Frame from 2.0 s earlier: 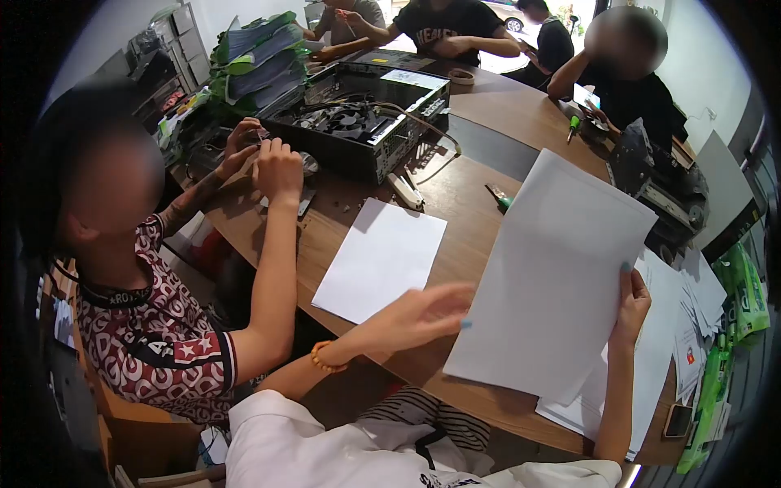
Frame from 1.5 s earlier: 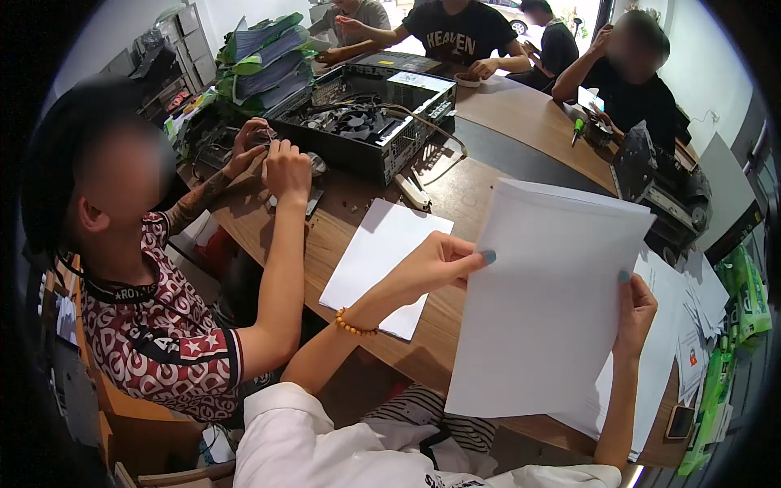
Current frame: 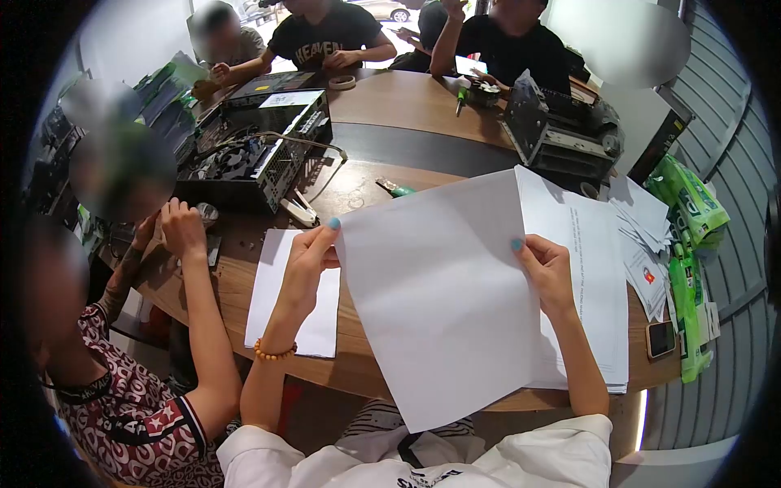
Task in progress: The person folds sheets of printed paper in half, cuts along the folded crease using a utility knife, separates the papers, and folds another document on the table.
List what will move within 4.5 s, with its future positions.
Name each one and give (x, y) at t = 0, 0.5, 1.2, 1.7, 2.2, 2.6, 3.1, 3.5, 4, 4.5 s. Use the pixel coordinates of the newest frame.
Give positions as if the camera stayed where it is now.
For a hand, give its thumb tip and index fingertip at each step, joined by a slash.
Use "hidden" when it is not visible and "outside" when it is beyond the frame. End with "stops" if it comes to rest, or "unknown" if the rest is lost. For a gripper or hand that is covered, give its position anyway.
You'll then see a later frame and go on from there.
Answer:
folded white paper sheets: (439, 293) (437, 294) (457, 270) (459, 267) (456, 270) (457, 262) (418, 170) (383, 210) (375, 262) (385, 248)
green utility knife: (398, 189) (398, 189) hidden hidden hidden hidden hidden hidden (440, 190) (535, 298)
left hand: (331, 218)/(357, 237) (328, 218)/(354, 215) (395, 298)/(395, 307) (392, 285)/(395, 305) (386, 279)/(387, 304) (390, 288)/(399, 292) (313, 198)/(319, 189) (291, 96)/(293, 103) (422, 205)/(410, 213) (437, 231)/(423, 197)
right hand: (514, 242)/(505, 240) (511, 246)/(503, 242) (531, 231)/(523, 228) (536, 233)/(527, 229) (533, 236)/(525, 231) (535, 233)/(528, 228) (511, 237)/(503, 228) (470, 231)/(467, 217) (437, 206)/(449, 196) (549, 318)/(552, 291)

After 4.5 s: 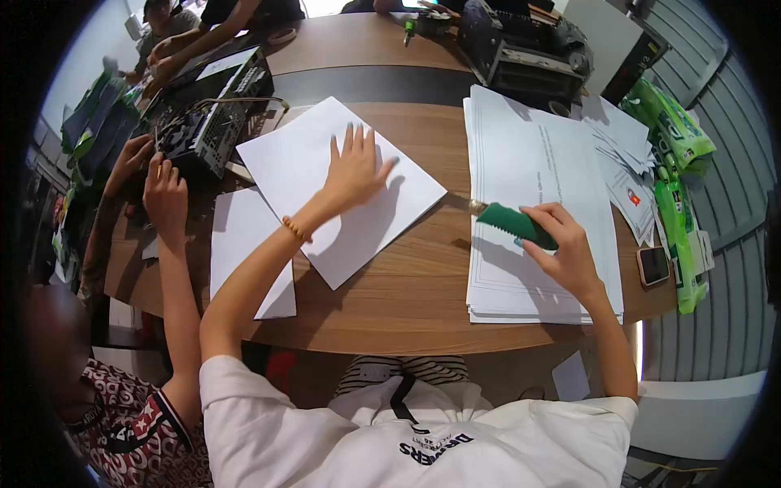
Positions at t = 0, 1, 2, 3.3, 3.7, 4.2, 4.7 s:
folded white paper sheets: (336, 189) (333, 175) stops
green utility knife: (506, 221) (487, 222) (483, 214) (449, 177) (432, 158) (413, 134) (414, 131)
left hand: (390, 162)/(369, 128) (405, 189)/(378, 151) stops
right hand: (526, 243)/(526, 212) (506, 246)/(507, 216) (504, 235)/(502, 205) (474, 194)/(469, 166) (455, 173)/(452, 147) (429, 146)/(428, 125) (431, 142)/(428, 123)

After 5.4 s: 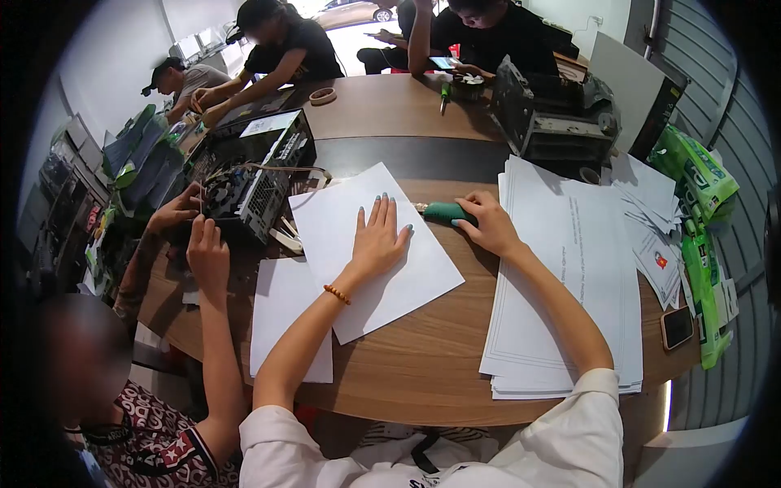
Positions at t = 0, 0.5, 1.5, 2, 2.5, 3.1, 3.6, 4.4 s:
folded white paper sheets: (370, 250) hidden hidden hidden (369, 250) (372, 245) (421, 204) (426, 274)
green utility knife: (444, 211) (432, 196) (427, 195) (421, 181) (422, 157) (435, 174) stops
right hand: (457, 223)/(458, 203) (443, 207)/(443, 188) (439, 207)/(440, 190) (428, 192)/(430, 176) (425, 170)/(434, 160) (405, 218)/(415, 214) (481, 206)/(472, 203) (508, 252)/(492, 233)

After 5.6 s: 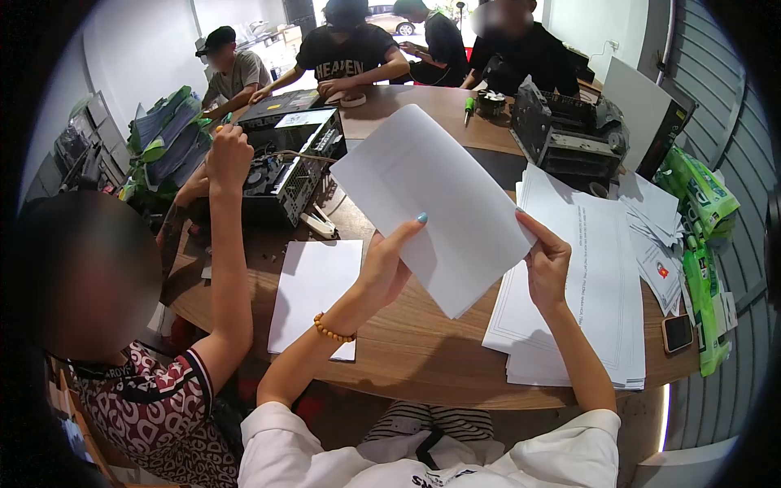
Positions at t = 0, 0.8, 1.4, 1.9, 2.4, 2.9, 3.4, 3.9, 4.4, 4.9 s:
folded white paper sheets: (433, 207) (437, 217) (428, 220) (437, 229) (444, 229) (423, 255) (404, 262) (415, 276) (419, 289) (422, 296)
left hand: (422, 217)/(424, 207) (428, 233)/(427, 216) (411, 236)/(411, 223) (416, 257)/(418, 233) (424, 255)/(426, 243) (403, 265)/(407, 269) (377, 267)/(379, 284) (391, 287)/(392, 295) (389, 298)/(392, 305) (388, 303)/(394, 309)
right hand: (523, 240)/(518, 214) (508, 249)/(510, 216) (540, 248)/(520, 206) (462, 253)/(463, 225) (463, 248)/(466, 231) (444, 255)/(442, 244) (447, 254)/(441, 258) (454, 246)/(446, 250) (465, 240)/(453, 242) (470, 224)/(461, 241)

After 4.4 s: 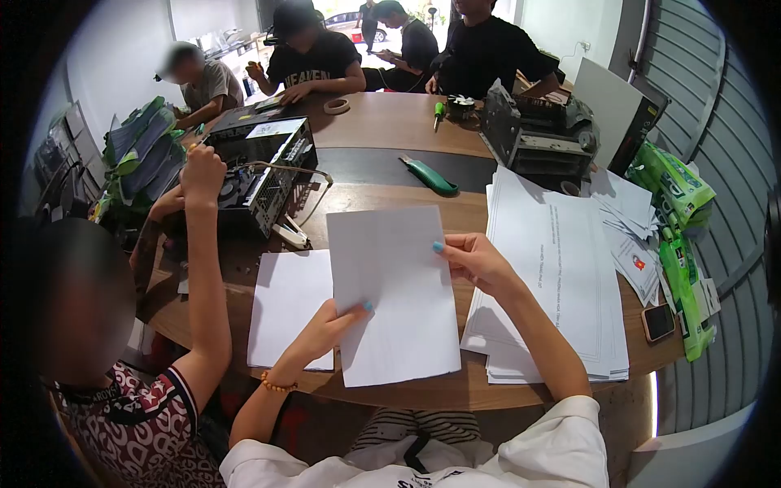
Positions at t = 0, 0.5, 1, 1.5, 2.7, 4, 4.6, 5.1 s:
folded white paper sheets: (393, 295) (397, 303) (393, 308) (380, 274) (335, 237) (376, 239) stops
green utility knife: (430, 176) (430, 176) (430, 176) (430, 176) (431, 177) (484, 287) (476, 285) (476, 287)
left hand: (364, 306)/(367, 312) (364, 311)/(370, 317) (360, 320)/(364, 318) (355, 289)/(358, 295) (314, 246)/(318, 250) (406, 259)/(392, 230) (400, 247)/(383, 221) (400, 246)/(381, 220)
right hand: (437, 245)/(425, 247) (441, 228)/(433, 246) (444, 217)/(433, 235) (430, 279)/(422, 282) (440, 200)/(445, 206) (516, 309)/(513, 283) (503, 306)/(503, 280) (502, 306)/(501, 279)

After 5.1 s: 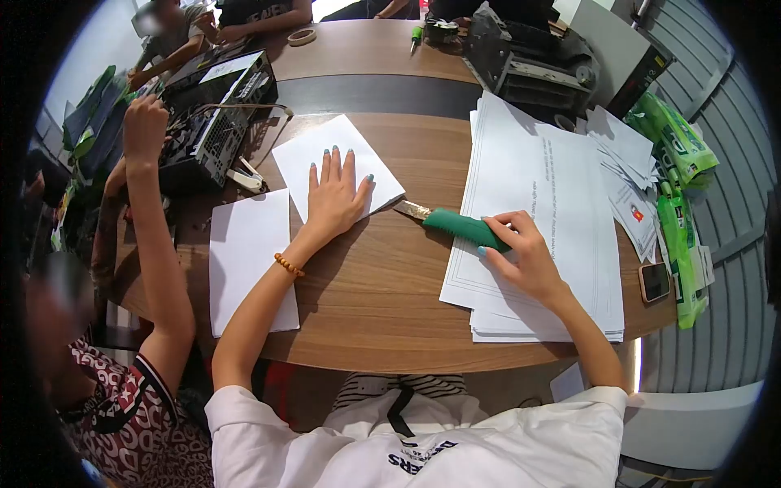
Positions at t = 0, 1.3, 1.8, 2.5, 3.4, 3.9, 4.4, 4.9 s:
green utility knife: (458, 227) (443, 201) (429, 185) (409, 169) (404, 158) (408, 157) (401, 149) (397, 146)
right hand: (489, 253)/(487, 220) (485, 231)/(481, 203) (471, 207)/(465, 179) (452, 191)/(446, 166) (445, 177)/(439, 152) (447, 178)/(441, 153) (443, 168)/(436, 144) (427, 164)/(420, 139)

